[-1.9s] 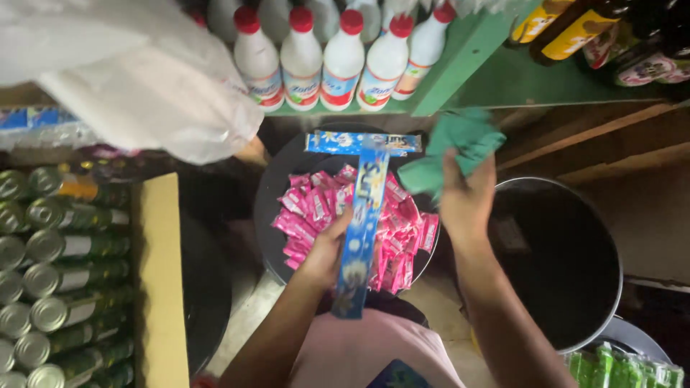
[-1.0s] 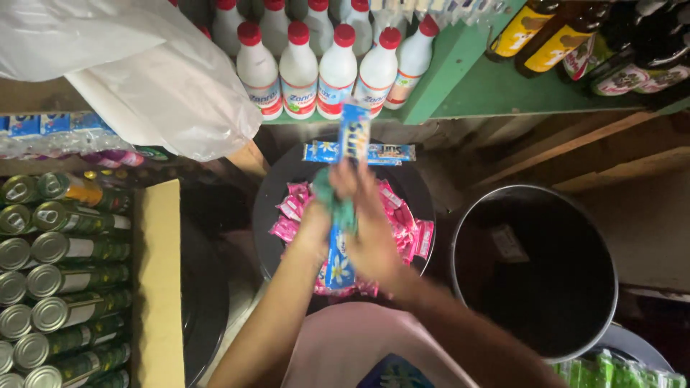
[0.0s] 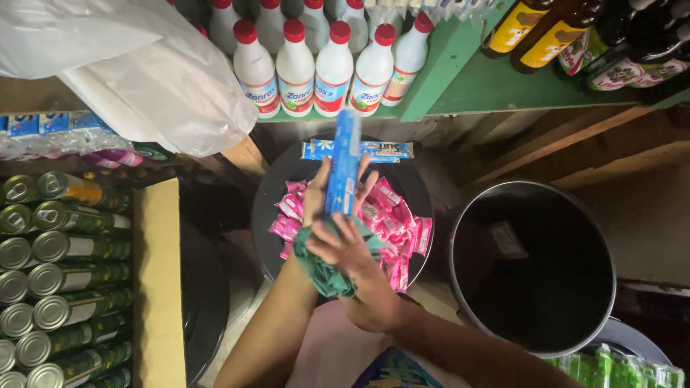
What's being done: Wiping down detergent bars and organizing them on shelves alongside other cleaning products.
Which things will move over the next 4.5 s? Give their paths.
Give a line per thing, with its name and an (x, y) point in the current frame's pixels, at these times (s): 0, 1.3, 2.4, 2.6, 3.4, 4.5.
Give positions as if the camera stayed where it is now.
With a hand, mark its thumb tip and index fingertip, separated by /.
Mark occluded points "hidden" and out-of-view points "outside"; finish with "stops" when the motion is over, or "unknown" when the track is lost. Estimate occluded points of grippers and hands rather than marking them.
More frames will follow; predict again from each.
green cleaning cloth: (329, 264) (418, 243) (437, 256) (350, 193) (365, 38) (417, 174)
blue Surf detergent bar: (342, 189) (361, 236) (369, 114) (323, 27) outside hidden
left hand: (320, 157)/(339, 148) (360, 261)/(382, 199) (306, 47)/outside outside outside (316, 198)/(320, 188)
right hand: (329, 273)/(322, 236) (414, 189)/(402, 210) (394, 257)/(419, 205) (323, 183)/(325, 136) (329, 37)/outside (373, 171)/(372, 153)

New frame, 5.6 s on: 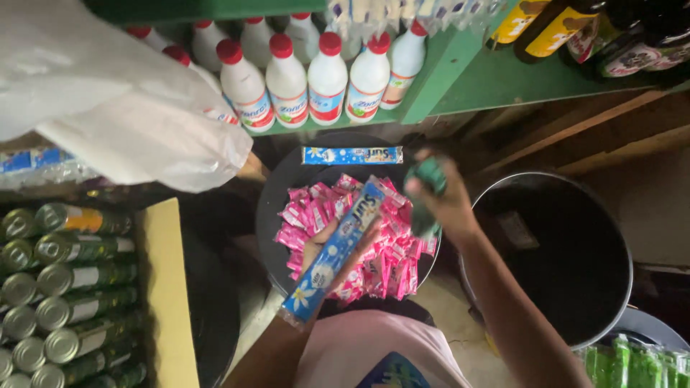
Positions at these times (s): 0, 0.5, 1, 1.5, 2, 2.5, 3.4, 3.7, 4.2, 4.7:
green cleaning cloth: (426, 194) (334, 245) (355, 238) (365, 209) (409, 216) (326, 291) (398, 139) (445, 218) (471, 264) (474, 311)
blue Surf detergent bar: (337, 250) (321, 243) (331, 239) (336, 228) (319, 229) (350, 213) (361, 254) (348, 246) (380, 245) (365, 144)
left hand: (335, 216)/(361, 208) (304, 220)/(304, 229) (325, 194)/(358, 189) (303, 194)/(328, 194) (314, 191)/(314, 164) (322, 177)/(362, 165) (379, 247)/(377, 191) (361, 259)/(395, 207) (364, 264)/(381, 222) (313, 155)/(367, 93)
right hand: (404, 192)/(416, 160) (313, 247)/(312, 221) (328, 268)/(310, 255) (340, 247)/(320, 205) (421, 209)/(415, 214) (333, 349)/(297, 301) (409, 145)/(400, 142) (469, 173)/(445, 196) (455, 239)/(458, 243) (414, 297)/(441, 240)

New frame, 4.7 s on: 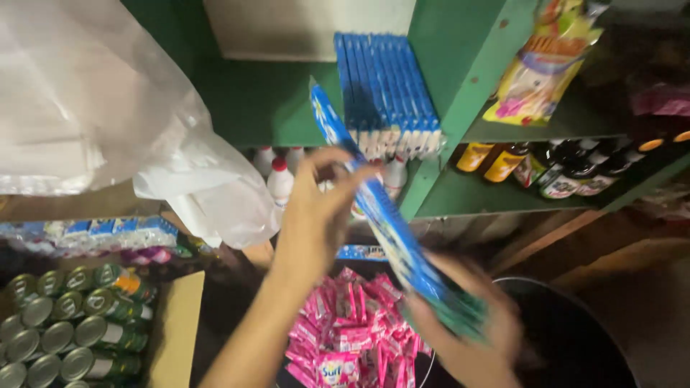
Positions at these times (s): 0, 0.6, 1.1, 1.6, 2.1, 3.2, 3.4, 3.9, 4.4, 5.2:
green cleaning cloth: (455, 313) (354, 197) (393, 192) (407, 275) (416, 295) (418, 260) (411, 241) (362, 251) (359, 223) (412, 286)
blue Surf detergent bar: (377, 199) (339, 121) (335, 106) (351, 135) stops
blue Surf detergent bar: (361, 253) (361, 253) (361, 253) (361, 253) (361, 253) (400, 224) (393, 249) (364, 277) (363, 278) (344, 272)
left hand: (349, 206)/(379, 172) (335, 120)/(328, 81) (356, 72)/(333, 70) (327, 118)/(317, 95) (343, 265)/(355, 253) (376, 278)/(377, 263) (374, 281)/(370, 267) (339, 270)/(361, 284) (335, 268)/(358, 267) (328, 269)/(335, 244)
right hand: (414, 310)/(427, 263) (339, 194)/(344, 155) (342, 188)/(335, 147) (398, 246)/(404, 258) (413, 276)/(415, 278) (426, 259)/(416, 261) (407, 261)/(402, 258) (354, 273)/(357, 235) (357, 248)/(353, 212) (417, 292)/(420, 279)

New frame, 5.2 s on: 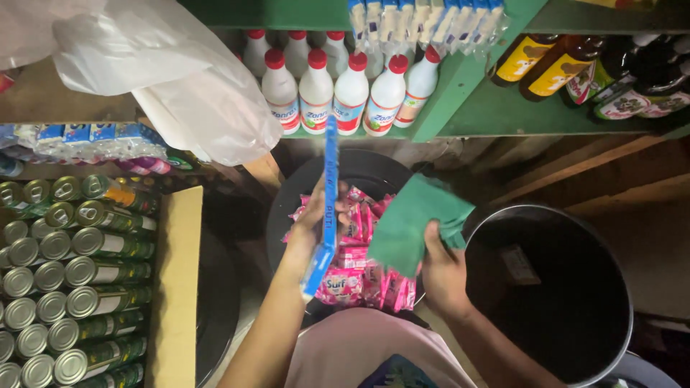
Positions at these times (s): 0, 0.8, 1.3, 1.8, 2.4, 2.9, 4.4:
green cleaning cloth: (418, 223) (356, 252) (338, 220) (355, 215) (450, 182) (528, 219) (357, 173)
blue Surf detergent bar: (328, 205) (321, 207) (334, 220) (337, 229) (344, 237) (404, 225) (345, 56)
left hand: (323, 196)/(334, 168) (305, 198)/(327, 171) (320, 223)/(326, 204) (312, 204)/(348, 188) (303, 221)/(364, 190) (301, 215)/(348, 212) outside
right hand: (423, 231)/(429, 216) (365, 260)/(353, 232) (355, 251)/(321, 215) (360, 233)/(345, 199) (419, 167)/(437, 183) (472, 212)/(492, 193) (344, 149)/(362, 125)

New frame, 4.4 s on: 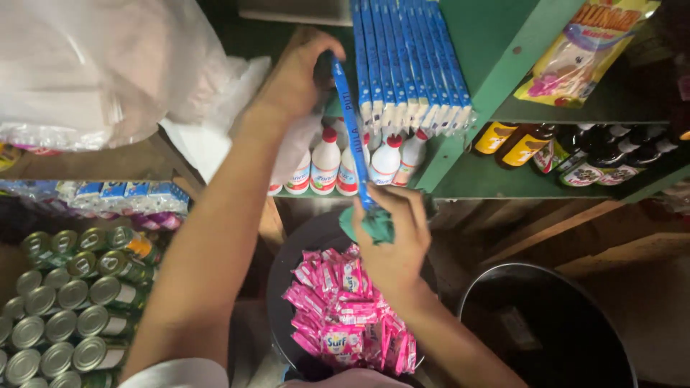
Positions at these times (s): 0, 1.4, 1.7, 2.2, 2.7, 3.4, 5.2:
green cleaning cloth: (370, 224) (389, 281) (393, 274) (390, 306) (479, 277) (553, 153) (541, 172)
blue Surf detergent bar: (351, 131) (353, 65) stops
yellow gummies pouch: (584, 52) (584, 52) (584, 52) (591, 47) (563, 66) (538, 72) (575, 62)
left hand: (323, 86)/(336, 55) (357, 171)/(367, 151) (391, 295)/(383, 275) (395, 313)/(378, 305) (481, 278)/(464, 275) (550, 150)/(568, 114) (549, 146)/(570, 105)
right hand: (357, 205)/(372, 187) (406, 266)/(398, 262) (420, 261)/(419, 246) (676, 25)/outside (628, 63)/(637, 43) (571, 78)/(578, 69) outside

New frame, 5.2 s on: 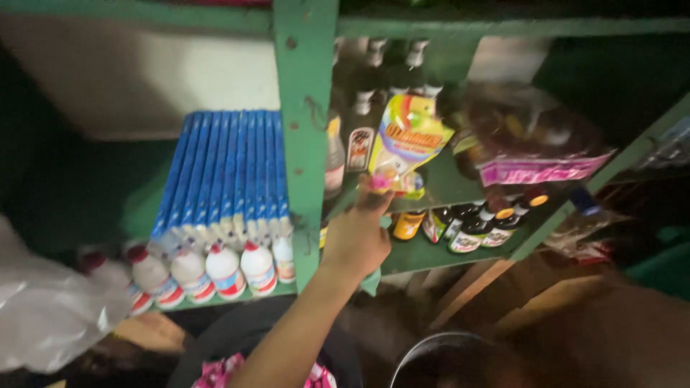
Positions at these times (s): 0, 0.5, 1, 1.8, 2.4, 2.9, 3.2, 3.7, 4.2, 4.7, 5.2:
green cleaning cloth: (376, 259) (376, 316) outside outside outside outside outside outside outside outside outside
left hand: (379, 232)/(392, 191) (369, 299)/(393, 242) outside outside outside outside outside outside outside outside outside

